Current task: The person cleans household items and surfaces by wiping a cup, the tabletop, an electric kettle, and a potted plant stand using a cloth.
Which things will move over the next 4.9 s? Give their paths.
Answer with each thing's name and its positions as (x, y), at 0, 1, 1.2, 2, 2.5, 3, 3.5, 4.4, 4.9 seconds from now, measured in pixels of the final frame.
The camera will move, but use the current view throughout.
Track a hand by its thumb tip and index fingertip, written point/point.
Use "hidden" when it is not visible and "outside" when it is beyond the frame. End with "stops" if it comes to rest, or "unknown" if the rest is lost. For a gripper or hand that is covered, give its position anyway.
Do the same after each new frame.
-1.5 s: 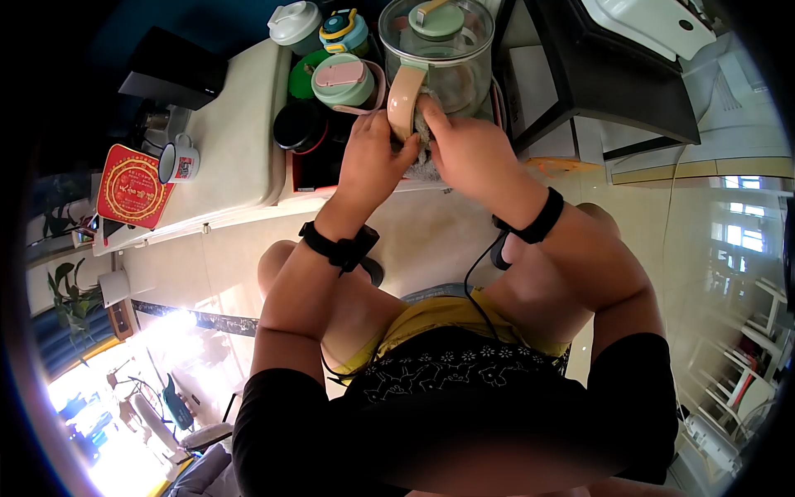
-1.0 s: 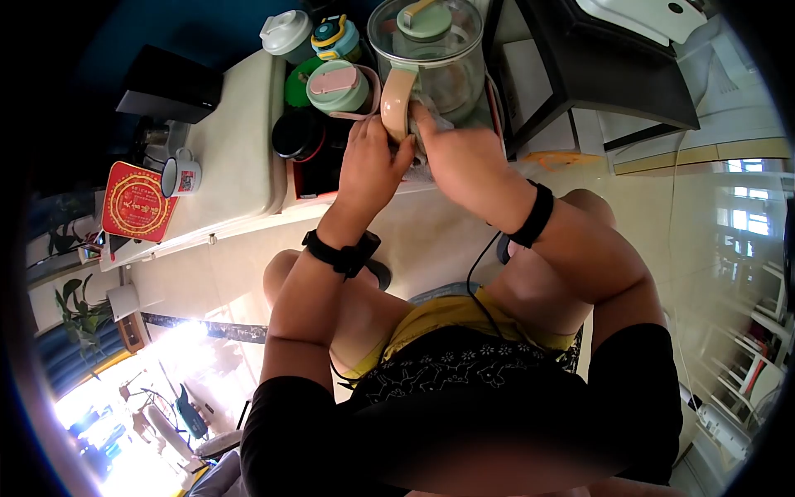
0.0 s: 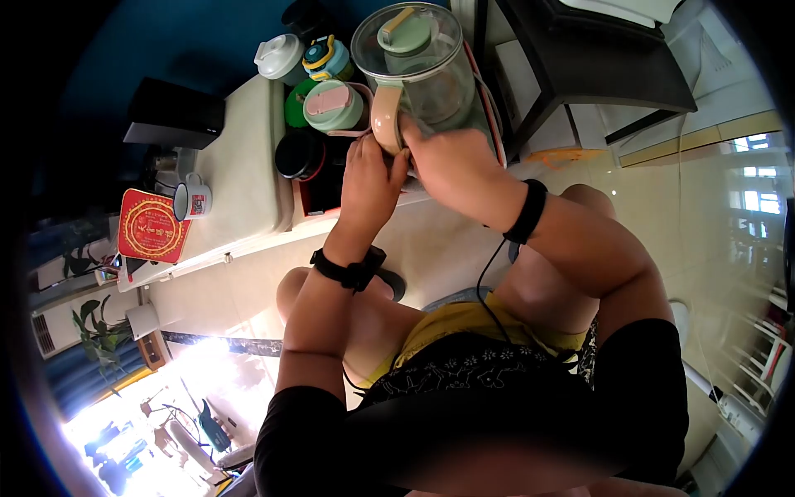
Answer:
grey cleaning cloth: (420, 134) (421, 153) (418, 145) (425, 172) (419, 170) (414, 167) (423, 166) (435, 159) (436, 159)
left hand: (405, 157)/(383, 140) (406, 156)/(386, 144) (408, 154)/(387, 143) (408, 155)/(382, 145) (387, 167)/(375, 140) (372, 153)/(372, 135) (408, 157)/(377, 139) (410, 152)/(379, 138) (410, 151)/(383, 142)
right hand: (423, 155)/(404, 115) (440, 175)/(417, 133) (438, 151)/(415, 103) (426, 146)/(427, 138) (376, 195)/(346, 166) (453, 152)/(460, 143) (449, 166)/(456, 161) (471, 153)/(483, 145) (464, 154)/(482, 152)

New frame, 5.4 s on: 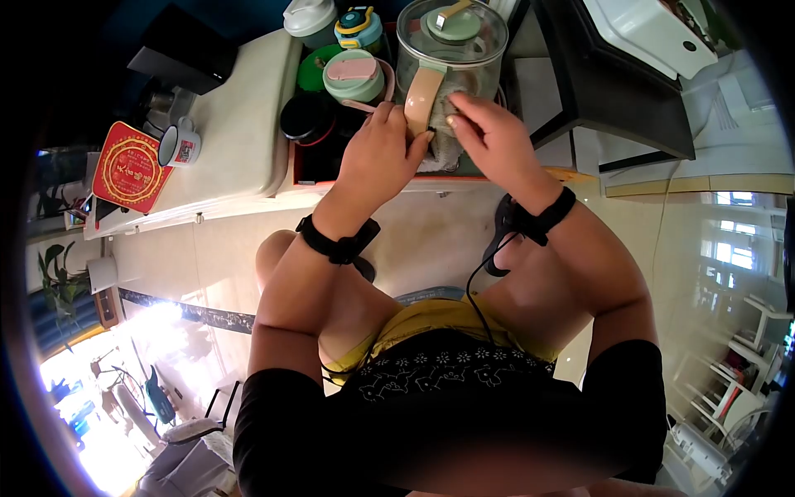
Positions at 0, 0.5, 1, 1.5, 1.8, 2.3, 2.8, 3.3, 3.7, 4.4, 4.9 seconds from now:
grey cleaning cloth: (445, 139) (435, 149) (434, 153) (436, 153) (435, 153) (435, 153) (437, 152) (435, 150) (434, 152) (437, 147) (434, 154)
right hand: (458, 120)/(454, 97) (442, 146)/(431, 106) (444, 156)/(434, 124) (443, 161)/(428, 122) (443, 162)/(427, 121) (444, 164)/(429, 122) (445, 166)/(427, 122) (446, 149)/(433, 102) (445, 158)/(430, 123) (451, 154)/(434, 109) (448, 157)/(432, 120)

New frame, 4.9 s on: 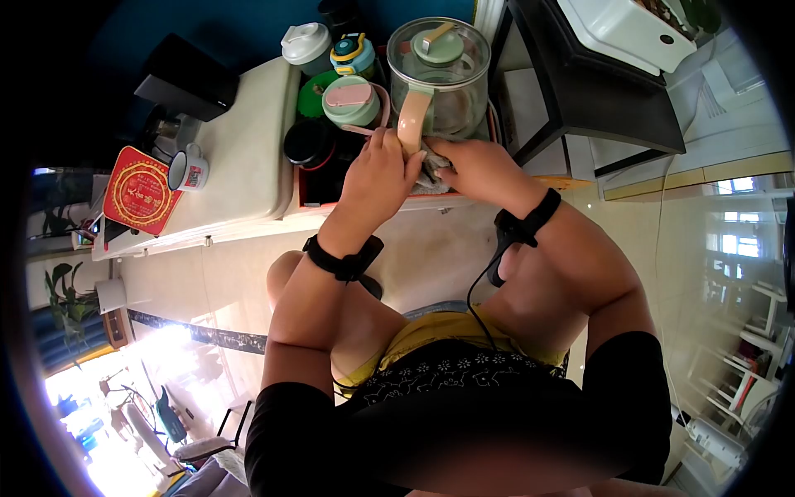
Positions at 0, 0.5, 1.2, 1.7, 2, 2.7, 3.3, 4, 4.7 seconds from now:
grey cleaning cloth: (430, 171) (427, 170) (642, 143) (640, 88) (630, 76) (621, 74) (621, 74) (625, 75) (626, 88)
left hand: (420, 156)/(395, 142) (418, 158)/(391, 145) (541, 125)/(524, 112) (591, 44)/(572, 11) (596, 64)/(573, 6) (587, 69)/(594, 14) (588, 71)/(591, 16) (587, 70)/(594, 17) (580, 65)/(571, 14)
right hand: (443, 174)/(426, 140) (441, 168)/(429, 143) (712, 136)/(703, 115) (698, 111)/(696, 106) (682, 70)/(688, 69) (660, 55)/(675, 52) (663, 62)/(680, 57) (662, 68)/(678, 68) (678, 97)/(676, 95)

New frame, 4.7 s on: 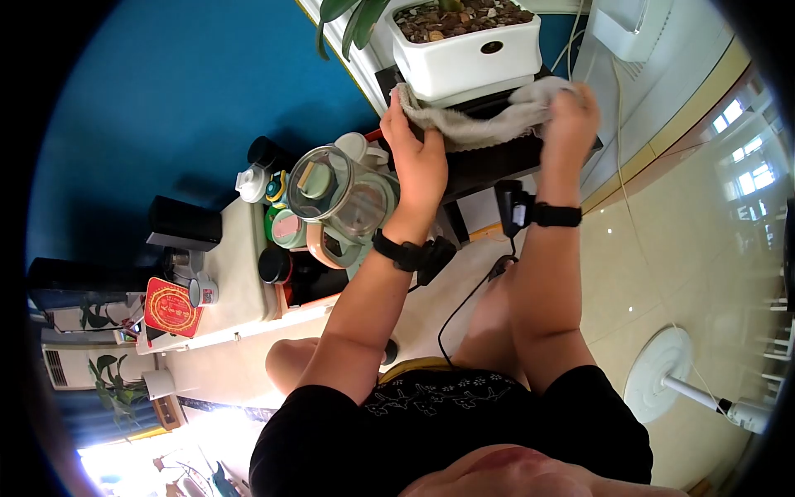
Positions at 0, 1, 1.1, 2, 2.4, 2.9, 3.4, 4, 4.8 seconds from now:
grey cleaning cloth: (484, 125) (470, 132) (461, 137) (469, 121) (452, 141) (425, 92) (448, 118) (484, 87) (429, 130)
left hand: (428, 133)/(397, 90) (424, 137)/(423, 128) (424, 134)/(419, 121) (450, 135)/(401, 95) (421, 131)/(376, 101) (419, 105)/(396, 66) (382, 98)/(354, 77) (448, 99)/(400, 53) (392, 58)/(395, 37)
right hand: (554, 93)/(554, 91) (505, 105)/(513, 87) (485, 114)/(489, 96) (500, 107)/(516, 90) (465, 121)/(470, 102) (445, 106)/(432, 81) (507, 88)/(506, 95) (520, 72)/(546, 42) (444, 143)/(448, 125)

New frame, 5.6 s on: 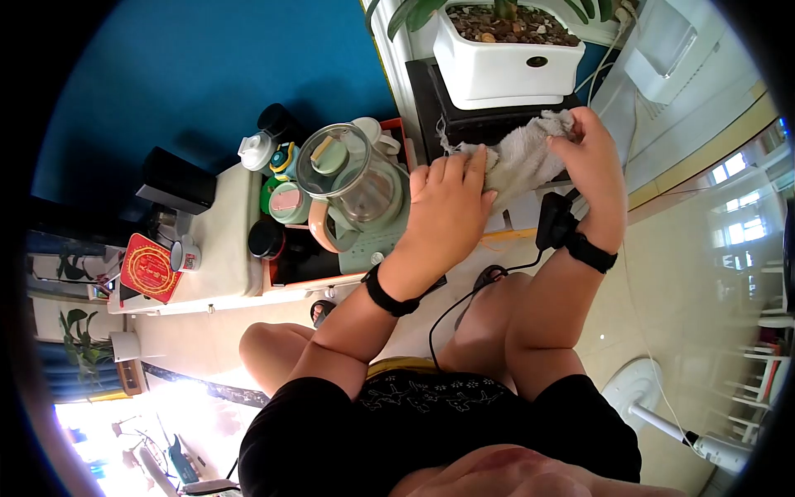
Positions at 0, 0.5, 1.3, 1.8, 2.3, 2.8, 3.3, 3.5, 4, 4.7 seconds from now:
grey cleaning cloth: (522, 154) (454, 147) (531, 143) (496, 174) (527, 179) (530, 157) (494, 169) (498, 198) (522, 177) (500, 160)
left hand: (486, 195)/(484, 152) (465, 198)/(469, 169) (538, 195)/(551, 157) (454, 208)/(470, 176) (488, 205)/(511, 175) (505, 191)/(527, 166) (446, 210)/(467, 189) (443, 230)/(455, 205) (468, 175)/(483, 153) (462, 200)/(469, 174)
right hand: (550, 141)/(558, 123) (479, 176)/(471, 152) (565, 149)/(584, 132) (535, 175)/(537, 151) (565, 176)/(559, 155) (549, 166)/(579, 130) (536, 200)/(530, 145) (544, 207)/(533, 184) (581, 159)/(599, 131) (503, 169)/(520, 151)

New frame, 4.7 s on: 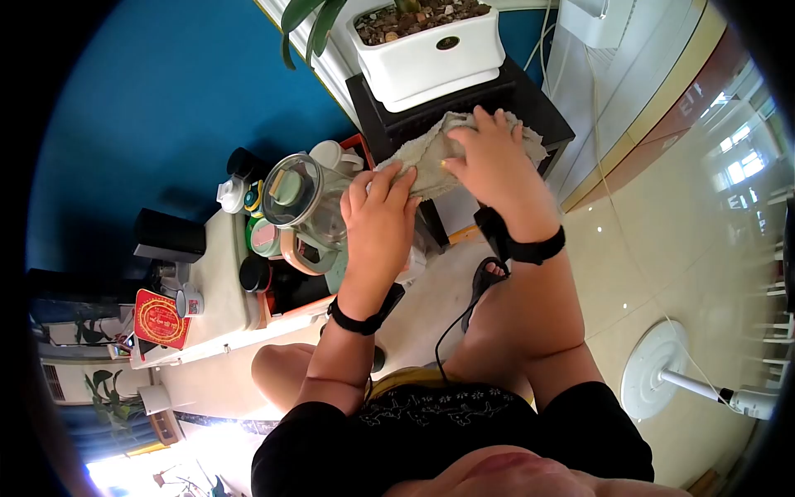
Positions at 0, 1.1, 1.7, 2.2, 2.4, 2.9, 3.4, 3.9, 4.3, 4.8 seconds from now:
grey cleaning cloth: (441, 152) (441, 156) (413, 175) (404, 169) (420, 173) (507, 130) (504, 131) (490, 144) (423, 177) (409, 181)
left hand: (411, 200)/(410, 173) (402, 201)/(415, 174) (393, 206)/(405, 193) (384, 186)/(387, 172) (393, 192)/(398, 186) (484, 172)/(505, 146) (487, 172)/(508, 145) (454, 180)/(477, 155) (382, 212)/(406, 190) (389, 212)/(402, 195)
right hand: (447, 160)/(462, 137) (461, 152)/(483, 124) (435, 186)/(446, 183) (416, 204)/(431, 183) (446, 184)/(444, 161) (540, 111)/(538, 94) (524, 94)/(521, 77) (515, 122)/(524, 106) (443, 181)/(461, 136) (430, 198)/(429, 166)

